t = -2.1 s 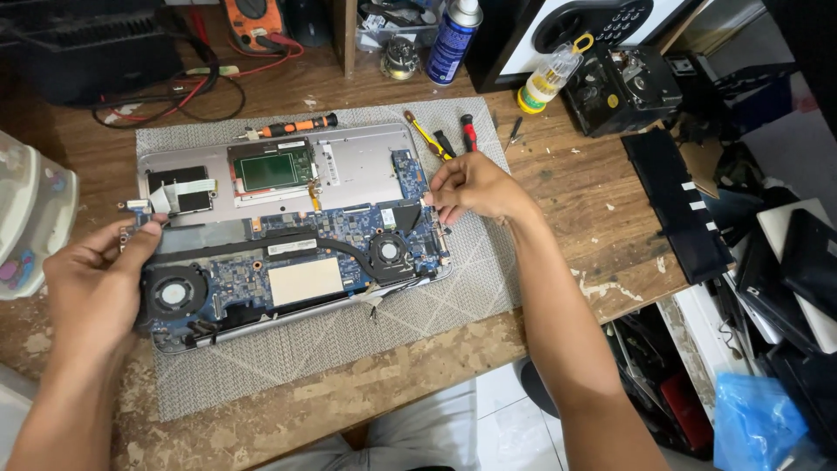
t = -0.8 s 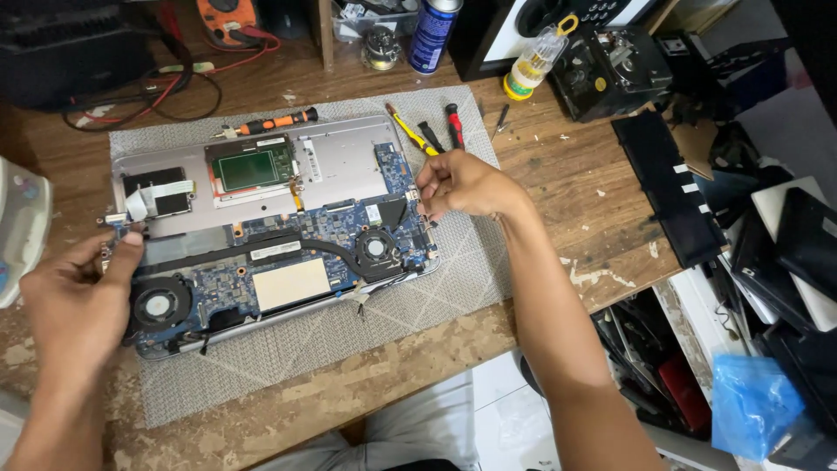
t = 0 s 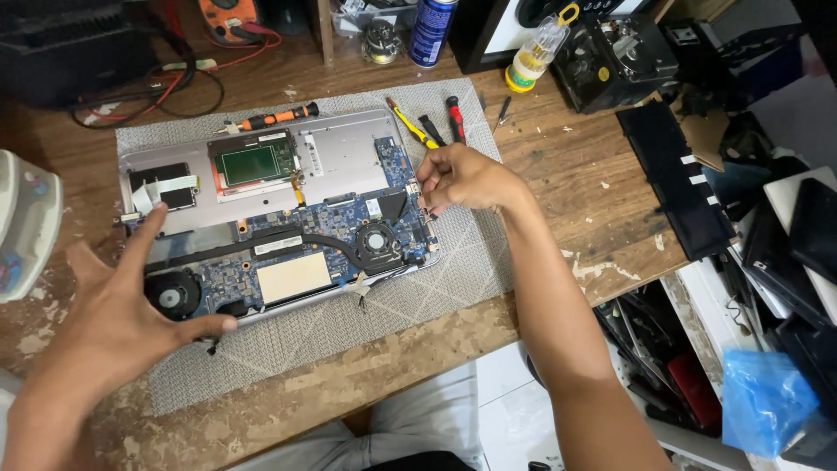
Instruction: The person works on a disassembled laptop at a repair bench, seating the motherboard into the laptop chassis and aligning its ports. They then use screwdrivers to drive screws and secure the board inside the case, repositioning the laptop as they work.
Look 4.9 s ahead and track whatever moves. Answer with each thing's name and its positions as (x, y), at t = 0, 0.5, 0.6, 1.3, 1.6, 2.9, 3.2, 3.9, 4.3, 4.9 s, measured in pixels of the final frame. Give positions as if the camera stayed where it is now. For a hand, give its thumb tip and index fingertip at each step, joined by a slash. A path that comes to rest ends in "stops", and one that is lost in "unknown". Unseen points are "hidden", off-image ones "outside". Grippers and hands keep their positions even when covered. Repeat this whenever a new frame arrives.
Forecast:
left hand: (234, 320)/(151, 202) (243, 306)/(160, 218) (239, 307)/(161, 219) (223, 308)/(155, 218) (229, 312)/(158, 227) (226, 300)/(141, 218) (152, 263)/(75, 212) (155, 259)/(136, 218) (160, 258)/(143, 225) (161, 260)/(139, 225)
right hand: (428, 206)/(421, 189) (430, 208)/(421, 189) (428, 207)/(421, 189) (403, 197)/(402, 168) (407, 202)/(413, 166) (419, 198)/(415, 177) (420, 201)/(414, 176) (421, 204)/(410, 167) (430, 215)/(410, 165) (423, 206)/(407, 166)

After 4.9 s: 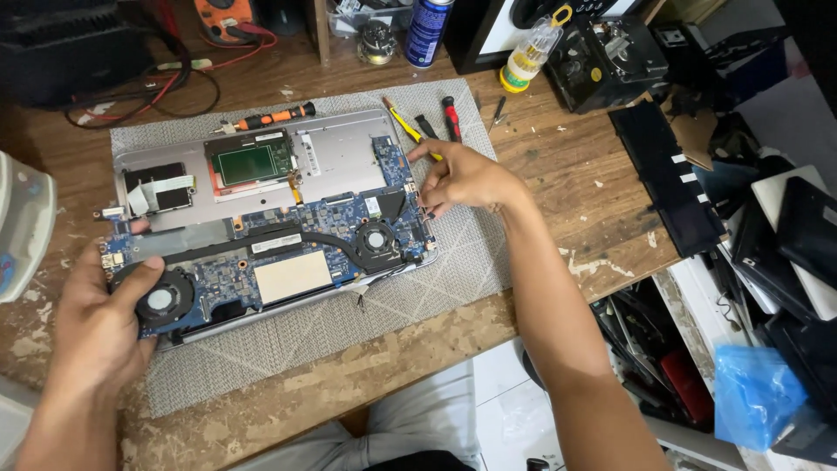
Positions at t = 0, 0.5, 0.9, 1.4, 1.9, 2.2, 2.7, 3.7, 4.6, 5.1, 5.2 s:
blue laptop motherboard with two fans: (271, 245) (269, 243) (263, 244) (239, 232) (212, 223) (230, 232) (255, 237) (263, 243) (268, 243) stops
left hand: (159, 258)/(136, 223) (156, 258)/(134, 221) (147, 260)/(130, 221) (118, 259)/(93, 218) (86, 261)/(58, 224) (106, 264)/(77, 222) (135, 260)/(105, 217) (143, 261)/(118, 215) (153, 261)/(135, 218) (167, 242)/(132, 240) (172, 237)/(136, 238)
right hand: (420, 204)/(405, 164) (423, 202)/(406, 166) (421, 191)/(408, 164) (427, 182)/(408, 167) (427, 177)/(400, 173) (436, 164)/(409, 150) (411, 175)/(403, 162) (401, 181)/(396, 140) (417, 210)/(404, 157) (424, 214)/(406, 164) (411, 198)/(404, 162)

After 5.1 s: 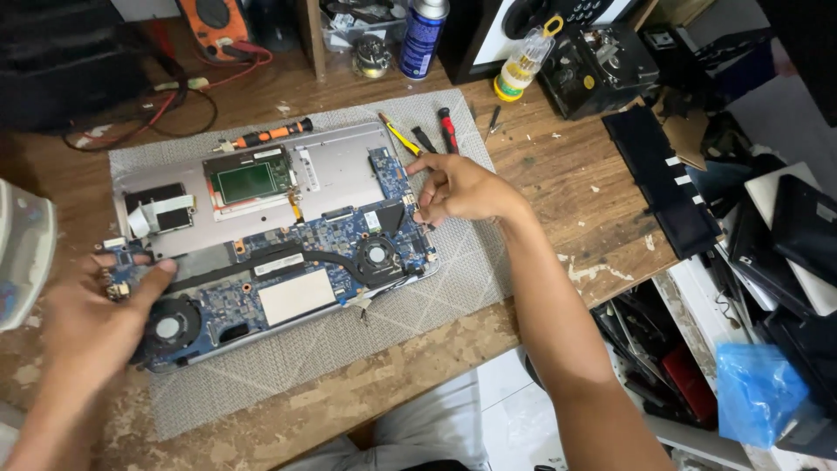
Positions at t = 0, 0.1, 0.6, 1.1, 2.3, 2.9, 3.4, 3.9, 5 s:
left hand: (170, 265)/(134, 264) (175, 261)/(139, 261) (173, 266)/(129, 228) (173, 263)/(124, 221) (183, 265)/(128, 223) (182, 256)/(121, 220) (178, 260)/(125, 224) (165, 262)/(114, 228) (155, 258)/(96, 229)
right hand: (424, 227)/(405, 177) (411, 212)/(403, 175) (406, 204)/(407, 179) (407, 205)/(405, 180) (436, 207)/(407, 179) (424, 215)/(407, 168) (361, 306)/(329, 305) (358, 298)/(324, 292) (355, 298)/(329, 290)

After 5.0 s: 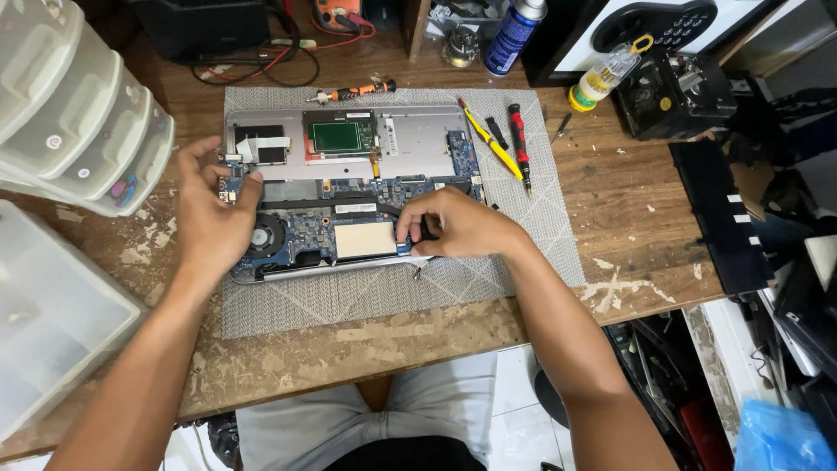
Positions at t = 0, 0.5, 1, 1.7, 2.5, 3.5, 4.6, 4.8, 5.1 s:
left hand: (253, 180)/(214, 144) (255, 185)/(216, 143) (258, 183)/(224, 141) (255, 183)/(221, 147) (253, 184)/(227, 150) (252, 186)/(227, 151) (232, 188)/(218, 151) (217, 196)/(199, 148) (188, 242)/(162, 183)
right hand: (415, 252)/(394, 240) (416, 250)/(400, 236) (412, 246)/(393, 238) (414, 252)/(392, 255) (407, 250)/(383, 251) (405, 256)/(389, 251) (340, 270)/(295, 191) (342, 268)/(300, 196) (346, 267)/(305, 195)

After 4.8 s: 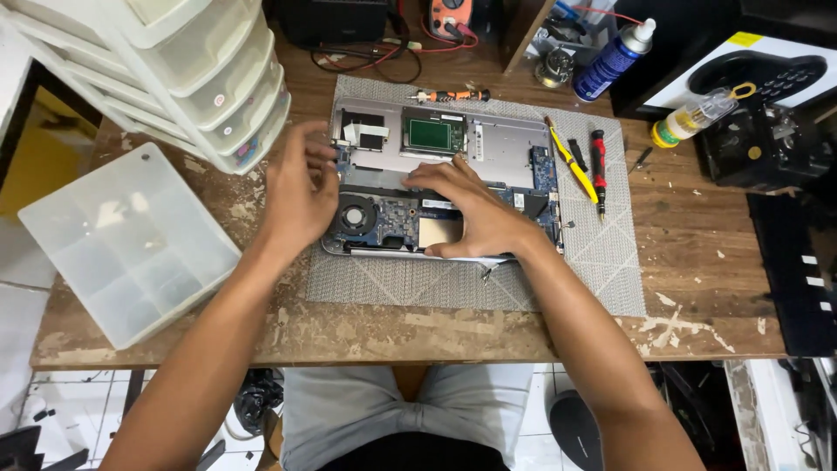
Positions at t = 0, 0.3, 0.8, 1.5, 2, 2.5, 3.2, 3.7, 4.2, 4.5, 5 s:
left hand: (329, 172)/(326, 127) (304, 209)/(295, 152) (354, 280)/(346, 252) (351, 273)/(356, 254) (351, 265)/(362, 251) (338, 271)/(345, 262) (345, 257)/(346, 250) (358, 252)/(354, 228) (417, 233)/(431, 217) (449, 242)/(469, 197) (514, 230)/(528, 197)
right hand: (427, 257)/(405, 184) (430, 256)/(409, 185) (431, 255)/(416, 185) (433, 253)/(419, 184) (433, 253)/(419, 183) (430, 255)/(415, 186) (426, 249)/(411, 188) (431, 242)/(417, 219) (476, 243)/(470, 214) (495, 243)/(495, 221) (563, 208)/(565, 202)

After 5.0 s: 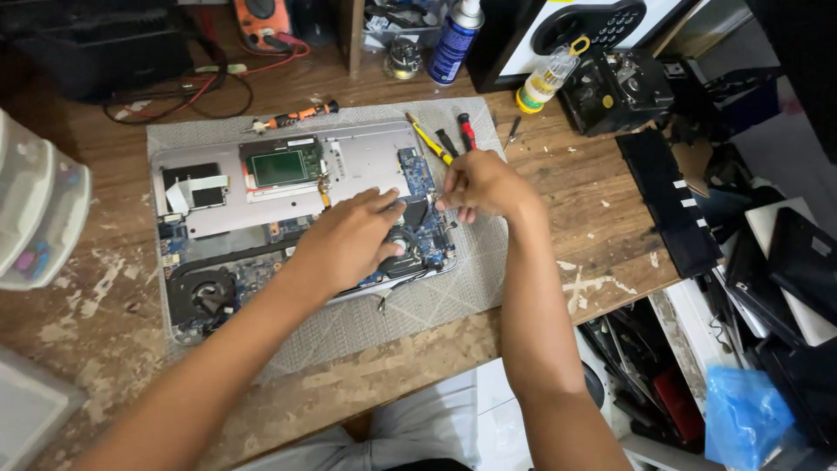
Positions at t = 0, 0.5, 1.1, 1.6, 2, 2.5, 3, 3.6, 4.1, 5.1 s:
blue laptop motherboard with two fans: (305, 251) (302, 248) (305, 251) (309, 247) (313, 242) (309, 250) (309, 250) (309, 250) (295, 264) (284, 294)
silver laptop chassis: (305, 226) (305, 226) (305, 226) (305, 226) (305, 226) (305, 226) (305, 226) (305, 226) (290, 239) (281, 264)
left hand: (396, 251)/(402, 210) (406, 251)/(406, 212) (154, 240)/(148, 230) (183, 258)/(173, 252) (173, 263)/(164, 251) (180, 251)/(194, 239) (297, 286)/(299, 265) (345, 289)/(342, 242) (336, 303)/(328, 243) (388, 247)/(394, 215)
right hand: (445, 208)/(446, 201) (443, 194)/(441, 197) (368, 199)/(366, 194) (244, 277)/(223, 263) (229, 279)/(204, 273) (262, 258)/(237, 267) (370, 174)/(361, 168) (428, 188)/(433, 189) (412, 198)/(421, 202) (409, 221)/(420, 220)

